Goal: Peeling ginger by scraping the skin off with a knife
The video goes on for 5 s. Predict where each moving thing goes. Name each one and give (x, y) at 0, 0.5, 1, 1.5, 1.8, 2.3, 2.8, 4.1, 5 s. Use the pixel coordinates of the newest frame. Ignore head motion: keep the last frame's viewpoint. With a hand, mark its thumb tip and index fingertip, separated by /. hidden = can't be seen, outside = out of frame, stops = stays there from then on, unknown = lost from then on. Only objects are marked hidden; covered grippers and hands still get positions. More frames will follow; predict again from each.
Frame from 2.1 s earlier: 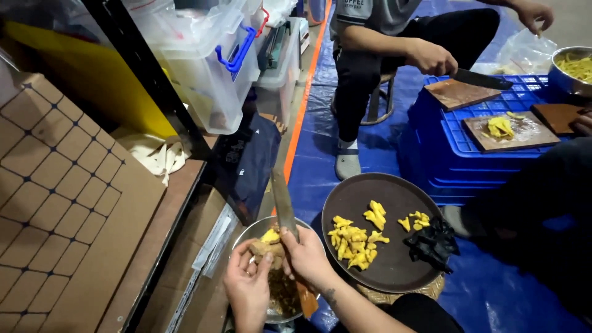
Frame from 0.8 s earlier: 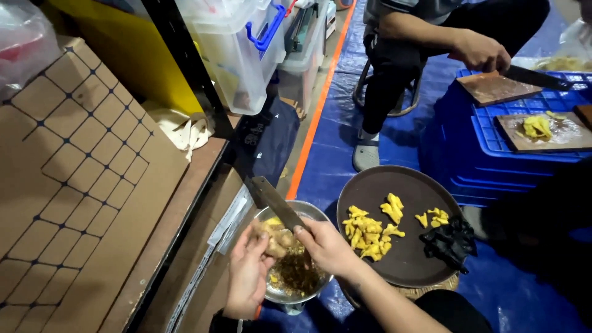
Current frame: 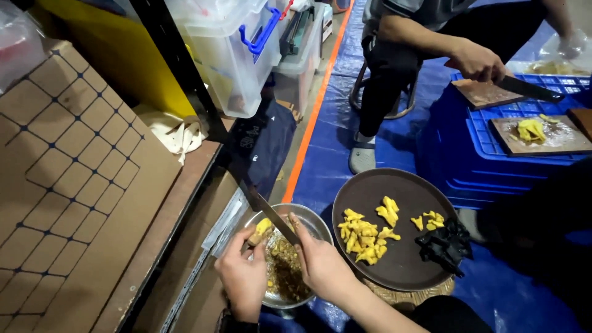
knife with wooden handle: (287, 233) (293, 238) (298, 245) (297, 239) (300, 227) (287, 240) (292, 242) (289, 236) (299, 235)
partly peeled ginger root: (260, 232) (264, 234) (267, 235) (256, 236) (259, 239) (257, 235) (262, 236) (269, 236) (270, 240)
left hand: (263, 246)/(256, 229) (265, 245)/(263, 231) (267, 247)/(265, 229) (258, 247)/(253, 232) (264, 248)/(256, 233) (258, 249)/(253, 234) (261, 249)/(261, 233) (267, 249)/(269, 233) (275, 252)/(271, 233)
right hand: (295, 248)/(291, 213) (316, 265)/(296, 219) (320, 273)/(303, 231) (307, 253)/(297, 223) (302, 234)/(289, 216) (295, 253)/(286, 230) (300, 256)/(291, 230) (313, 267)/(294, 225) (291, 240)/(282, 226)

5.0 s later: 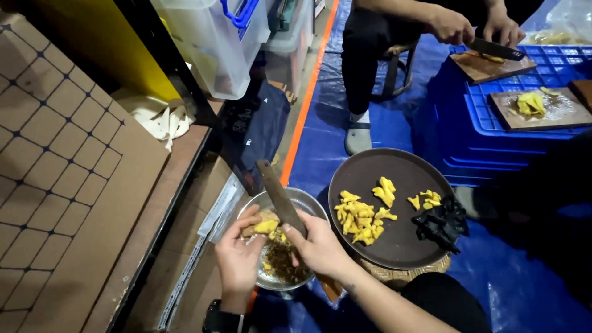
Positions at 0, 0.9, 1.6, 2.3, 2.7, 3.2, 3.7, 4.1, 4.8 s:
knife with wooden handle: (291, 220) (287, 215) (280, 226) (277, 223) (280, 221) (284, 214) (281, 216) (286, 214) (289, 208)
partly peeled ginger root: (263, 226) (263, 229) (267, 238) (268, 235) (273, 239) (276, 234) (276, 234) (276, 231) (278, 229)
left hand: (268, 238)/(263, 219) (260, 240)/(251, 214) (269, 241)/(261, 214) (275, 249)/(257, 217) (281, 254)/(261, 220) (283, 252)/(268, 215) (285, 246)/(266, 215) stops
right hand: (283, 226)/(275, 212) (289, 221)/(286, 234) (282, 232)/(274, 205) (278, 228)/(281, 239) (280, 230)/(274, 211) (282, 217)/(278, 210) (283, 222)/(277, 215) (282, 219)/(276, 209) (288, 211)/(299, 226)

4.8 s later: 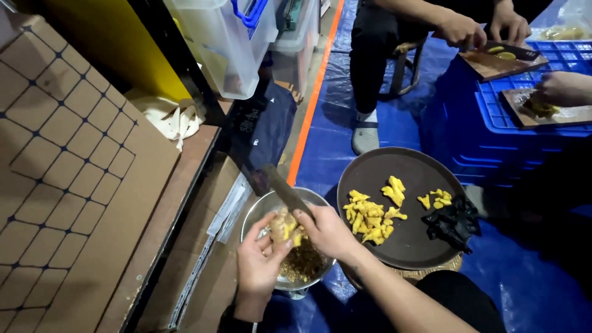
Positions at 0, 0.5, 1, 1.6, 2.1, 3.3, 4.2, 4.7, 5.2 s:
knife with wooden handle: (298, 207) (294, 209) (297, 212) (303, 209) (309, 222) (297, 211) (304, 203) (306, 202) (298, 204)
partly peeled ginger root: (287, 228) (284, 228) (283, 230) (287, 229) (291, 228) (289, 233) (274, 222) (271, 222) (281, 225)
left hand: (293, 243)/(275, 214) (293, 240)/(276, 214) (293, 239)/(276, 215) (297, 240)/(280, 215) (299, 235)/(287, 211) (294, 247)/(290, 218) (273, 233)/(255, 213) (267, 232)/(255, 212) (280, 237)/(265, 214)
right hand: (297, 210)/(308, 225) (294, 211)/(287, 213) (295, 212)/(292, 224) (299, 212)/(293, 225) (303, 217)/(297, 217) (305, 221)/(306, 228) (299, 208)/(284, 208) (296, 202)/(292, 220) (292, 205)/(295, 220)

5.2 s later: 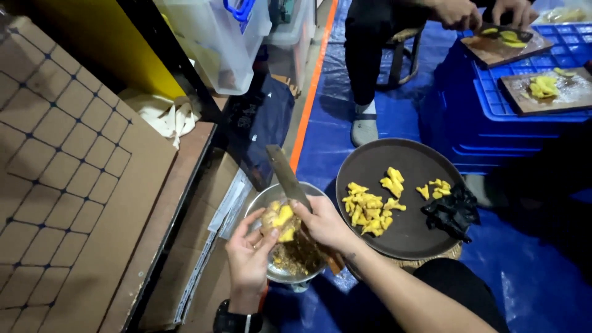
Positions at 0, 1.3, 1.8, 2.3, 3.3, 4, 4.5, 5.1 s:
knife with wooden handle: (298, 199) (302, 196) (307, 199) (298, 203) (284, 212) (292, 204) (294, 204) (284, 205)
partly peeled ginger root: (281, 220) (280, 216) (279, 226) (261, 225) (274, 232) (280, 224) stops
left hand: (280, 233)/(265, 210) (268, 224)/(257, 206) (294, 232)/(284, 213) (269, 233)/(269, 224) (281, 237)/(278, 236) (288, 238)/(276, 225) (282, 236)/(278, 219) (277, 233)/(277, 222)
right hand: (292, 200)/(295, 215) (298, 195)/(292, 219) (295, 205)/(291, 206) (293, 212)/(289, 199) (288, 217)/(290, 225) (292, 208)/(294, 222) (290, 206)/(298, 222) (292, 213)/(292, 218)

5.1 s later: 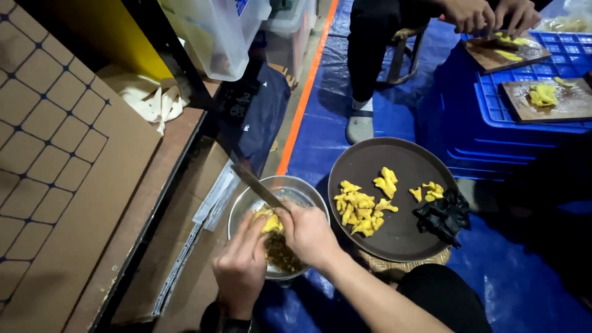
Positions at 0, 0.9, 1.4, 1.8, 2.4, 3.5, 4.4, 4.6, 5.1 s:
knife with wooden handle: (273, 202) (291, 190) (289, 198) (279, 204) (283, 225) (283, 238) (284, 240) (282, 238) (290, 233)
partly peeled ginger root: (268, 221) (270, 214) (269, 214) (237, 213) (223, 226) (226, 221) (251, 222) (255, 228) (235, 224)
left hand: (263, 231)/(265, 220) (257, 228)/(265, 216) (260, 225)/(257, 215) (236, 232)/(233, 215) (231, 234)/(225, 220) (237, 226)/(225, 218) (260, 231)/(247, 221) (263, 236)/(253, 223) (241, 232)/(228, 222)
right hand: (281, 211)/(280, 216) (285, 190)/(279, 211) (277, 209)/(274, 196) (273, 213)/(285, 225) (287, 241)/(292, 232) (297, 247)/(294, 234) (308, 253)/(302, 249) (299, 248)/(294, 242) (308, 256)/(301, 239)

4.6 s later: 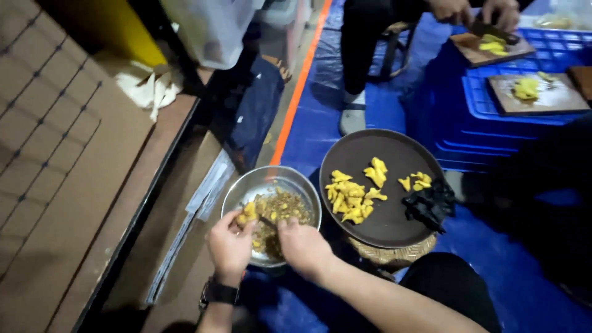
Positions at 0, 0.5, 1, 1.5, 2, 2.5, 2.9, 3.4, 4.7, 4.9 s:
knife with wooden handle: (273, 226) (281, 221) (271, 186) (255, 195) (256, 191) (262, 188) (264, 178) (264, 183) (255, 194) (258, 191)
partly peeled ginger root: (247, 215) (227, 211) (231, 205) (244, 209) (251, 215) (255, 214) (261, 211) (259, 209) (251, 212) (250, 209)
left hand: (255, 223)/(245, 211) (233, 218)/(220, 208) (216, 217)/(219, 212) (248, 221)/(245, 190) (257, 226)/(244, 199) (264, 227)/(250, 198) (271, 227)/(257, 199) (270, 221)/(255, 194) (260, 221)/(242, 199) (257, 221)/(241, 197)
right hand: (289, 234)/(285, 229) (299, 243)/(292, 227) (277, 191)/(279, 202) (260, 203)/(255, 169) (256, 197)/(256, 204) (262, 193)/(254, 185) (266, 183)/(279, 198) (264, 188)/(263, 196) (260, 202)/(253, 199) (261, 199)/(270, 210)

